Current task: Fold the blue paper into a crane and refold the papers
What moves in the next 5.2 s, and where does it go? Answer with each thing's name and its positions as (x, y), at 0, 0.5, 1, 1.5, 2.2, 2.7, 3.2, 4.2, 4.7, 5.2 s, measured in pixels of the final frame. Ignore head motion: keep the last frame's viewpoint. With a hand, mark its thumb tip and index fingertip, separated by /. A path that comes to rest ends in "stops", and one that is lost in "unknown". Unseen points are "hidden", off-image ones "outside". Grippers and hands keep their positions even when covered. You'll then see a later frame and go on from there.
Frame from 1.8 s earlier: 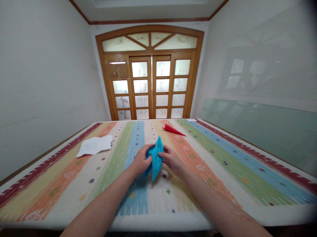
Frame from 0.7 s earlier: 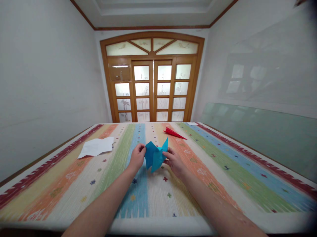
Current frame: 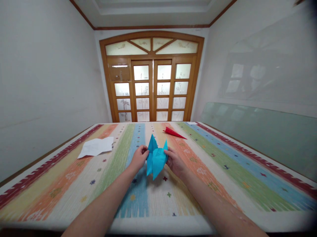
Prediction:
blue origami paper: (157, 157) (161, 163) (162, 159) (162, 162) (160, 160) (163, 155) (159, 159) (159, 156) (158, 157) (156, 155)
left hand: (150, 151)/(149, 151) (149, 155)/(149, 152) (148, 152)/(146, 143) (153, 157)/(156, 153) (153, 158)/(157, 153) (155, 158)/(159, 151) (153, 157)/(157, 151) (155, 160)/(156, 154) (152, 154)/(152, 155) (150, 151)/(151, 153)

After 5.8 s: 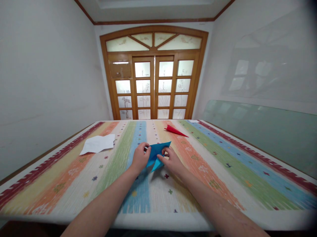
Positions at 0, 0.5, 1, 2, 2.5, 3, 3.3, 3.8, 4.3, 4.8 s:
blue origami paper: (157, 153) (157, 154) (157, 154) (156, 157) (157, 155) (157, 154) (158, 157) (160, 160) (159, 162) (157, 154)
left hand: (150, 147)/(150, 149) (149, 146)/(149, 147) (146, 145)/(147, 146) (147, 149)/(150, 137) (147, 147)/(151, 144) (150, 149)/(153, 147) (150, 150)/(154, 149) (152, 151)/(156, 150) (152, 151)/(155, 150) (145, 142)/(145, 143)
right hand: (159, 156)/(161, 155) (164, 151)/(165, 148) (167, 150)/(166, 151) (164, 154)/(163, 155) (165, 152)/(163, 151) (165, 156)/(160, 150) (164, 154)/(161, 153) (164, 155)/(161, 155) (163, 155)/(162, 155) (175, 143)/(171, 141)

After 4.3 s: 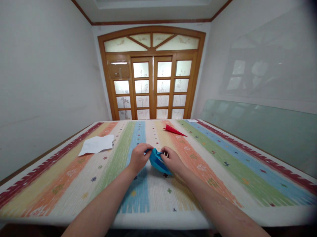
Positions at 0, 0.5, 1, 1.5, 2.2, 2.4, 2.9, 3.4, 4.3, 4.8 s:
blue origami paper: (158, 161) (156, 153) (155, 147) (161, 150) (160, 149) (159, 149) (152, 148) (149, 145) (152, 152) (145, 152)
left hand: (151, 150)/(154, 150) (144, 142)/(144, 143) (143, 142)/(142, 144) (152, 150)/(150, 151) (148, 147)/(148, 149) (146, 145)/(146, 148) (142, 143)/(141, 145) (139, 141)/(139, 144) (146, 150)/(149, 143) (137, 140)/(138, 146)
right hand: (162, 154)/(161, 155) (173, 142)/(170, 141) (163, 149)/(162, 140) (163, 150)/(161, 152) (165, 149)/(163, 147) (166, 149)/(163, 146) (170, 146)/(170, 140) (164, 150)/(164, 141) (160, 160)/(158, 159) (161, 152)/(162, 158)

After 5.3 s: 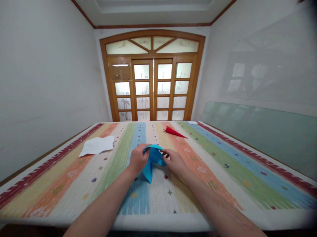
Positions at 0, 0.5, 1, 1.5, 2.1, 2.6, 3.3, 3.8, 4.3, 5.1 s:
blue origami paper: (153, 157) (154, 158) (152, 152) (161, 151) (163, 157) (159, 163) (160, 150) (161, 157) (161, 157) (160, 154)
left hand: (149, 149)/(153, 147) (147, 147)/(151, 146) (143, 144)/(147, 140) (151, 153)/(156, 142) (152, 148)/(148, 141) (151, 148)/(150, 149) (146, 143)/(147, 148) (148, 145)/(148, 152) (152, 149)/(151, 150) (148, 148)/(149, 153)
right hand: (164, 157)/(160, 152) (165, 149)/(162, 148) (160, 163)/(159, 144) (174, 146)/(173, 141) (171, 151)/(167, 148) (165, 156)/(160, 155) (175, 146)/(172, 143) (170, 151)/(167, 146) (168, 152)/(165, 150) (173, 148)/(169, 145)

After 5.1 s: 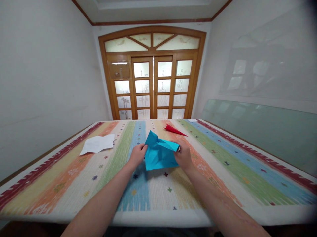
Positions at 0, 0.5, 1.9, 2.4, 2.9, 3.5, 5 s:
blue origami paper: (160, 152) (159, 151) (113, 128) (97, 134) (98, 138) (98, 143) (96, 143)
left hand: (148, 146)/(149, 151) (145, 144)/(146, 148) (105, 137)/(108, 137) (93, 144)/(94, 142) unknown
right hand: (173, 146)/(169, 143) (174, 144)/(171, 142) (173, 144)/(171, 145) (172, 145)/(171, 146) (172, 145)/(170, 146) (170, 147)/(168, 150) (165, 152)/(167, 143)

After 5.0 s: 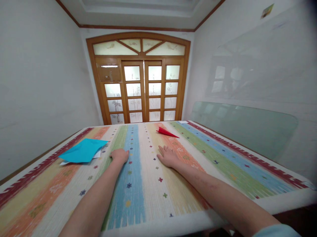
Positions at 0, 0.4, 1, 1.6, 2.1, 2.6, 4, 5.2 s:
red paper airplane: (166, 133) (166, 133) (165, 131) (164, 130) (165, 130) (162, 130) (148, 157) (151, 160)
right hand: (158, 155)/(161, 147) (167, 142)/(170, 140) (167, 138)/(170, 139) (168, 136)/(170, 136) (165, 135)/(166, 136) (163, 139)/(162, 137) (156, 144)/(151, 147) (153, 154)/(152, 147)

